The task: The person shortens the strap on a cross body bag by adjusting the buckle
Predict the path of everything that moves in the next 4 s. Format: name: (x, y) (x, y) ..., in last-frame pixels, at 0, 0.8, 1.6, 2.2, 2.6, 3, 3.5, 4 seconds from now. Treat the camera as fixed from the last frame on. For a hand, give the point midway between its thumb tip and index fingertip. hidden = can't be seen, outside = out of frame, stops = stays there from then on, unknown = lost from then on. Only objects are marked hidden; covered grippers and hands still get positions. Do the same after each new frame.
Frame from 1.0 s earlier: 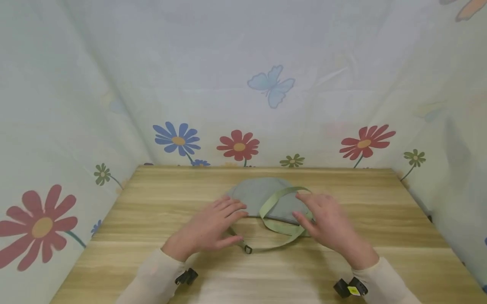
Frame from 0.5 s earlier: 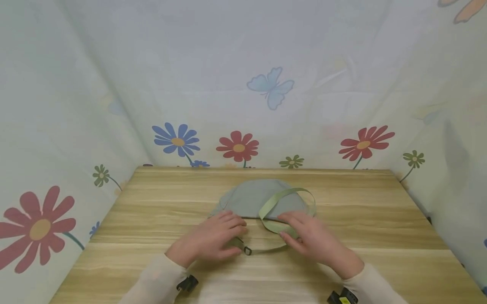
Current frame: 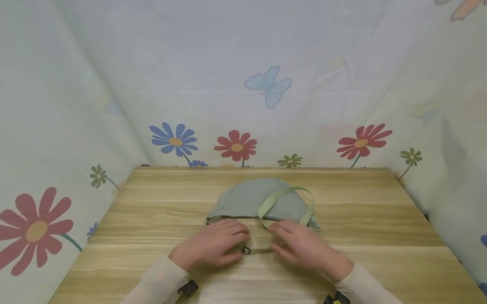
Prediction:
left hand: (243, 244) (240, 244) (244, 236) (247, 224) (249, 223) (250, 220) (252, 222) (245, 220)
right hand: (263, 236) (264, 244) (267, 236) (265, 225) (265, 223) (262, 223) stops

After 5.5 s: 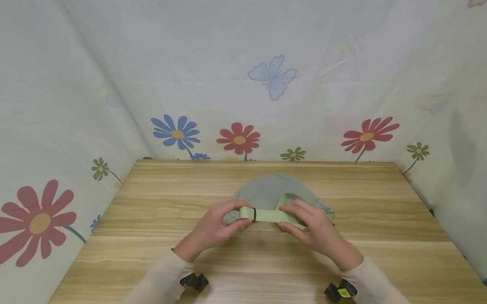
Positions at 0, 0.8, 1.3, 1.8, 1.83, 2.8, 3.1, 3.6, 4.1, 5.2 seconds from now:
right hand: (274, 216) (267, 218) (259, 218) (269, 217) (269, 216) (267, 217) (266, 217) (264, 217) (263, 215) (259, 217)

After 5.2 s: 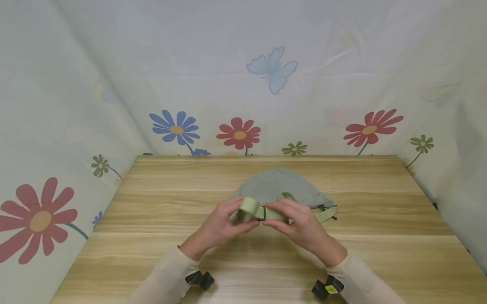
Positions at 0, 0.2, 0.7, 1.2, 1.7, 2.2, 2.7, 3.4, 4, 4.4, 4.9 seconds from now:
left hand: (253, 216) (252, 217) (253, 217) (248, 216) (237, 214) (221, 217) (204, 217) (208, 214) (257, 213) (252, 212) (253, 213)
right hand: (259, 214) (259, 214) (256, 214) (259, 214) (265, 210) (271, 209) (273, 210) (269, 210) (258, 211) (269, 212) (265, 215)

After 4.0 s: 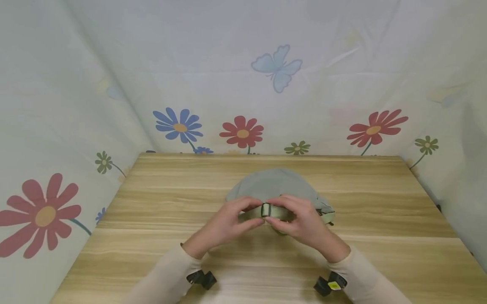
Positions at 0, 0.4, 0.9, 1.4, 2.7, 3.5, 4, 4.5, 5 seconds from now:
right hand: (260, 210) (271, 211) (268, 214) (262, 215) (266, 212) (263, 216) (259, 215) (265, 212) (261, 214)

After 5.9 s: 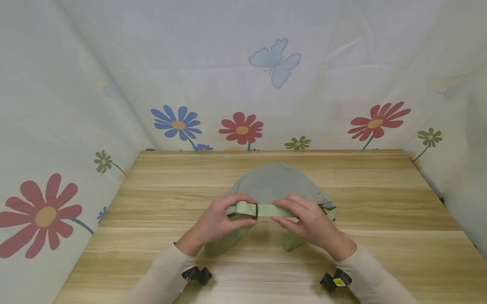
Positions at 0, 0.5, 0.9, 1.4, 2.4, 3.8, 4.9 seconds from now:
left hand: (251, 212) (248, 212) (251, 213) (255, 213) (255, 215) (234, 211) (230, 212)
right hand: (267, 211) (265, 212) (264, 212) (260, 212) (261, 212) (276, 203) (275, 200)

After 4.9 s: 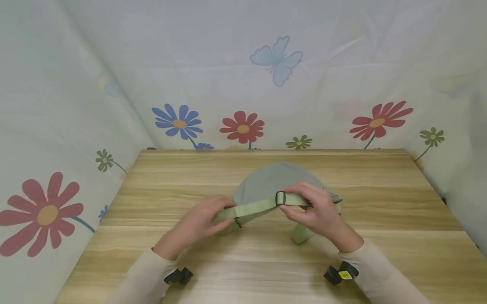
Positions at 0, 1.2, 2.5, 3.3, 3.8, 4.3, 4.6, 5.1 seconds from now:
left hand: (231, 212) (254, 204) (257, 204) (258, 207) (259, 209) (254, 205) stops
right hand: (276, 200) (278, 205) (271, 206) (268, 207) (261, 208) (269, 207) stops

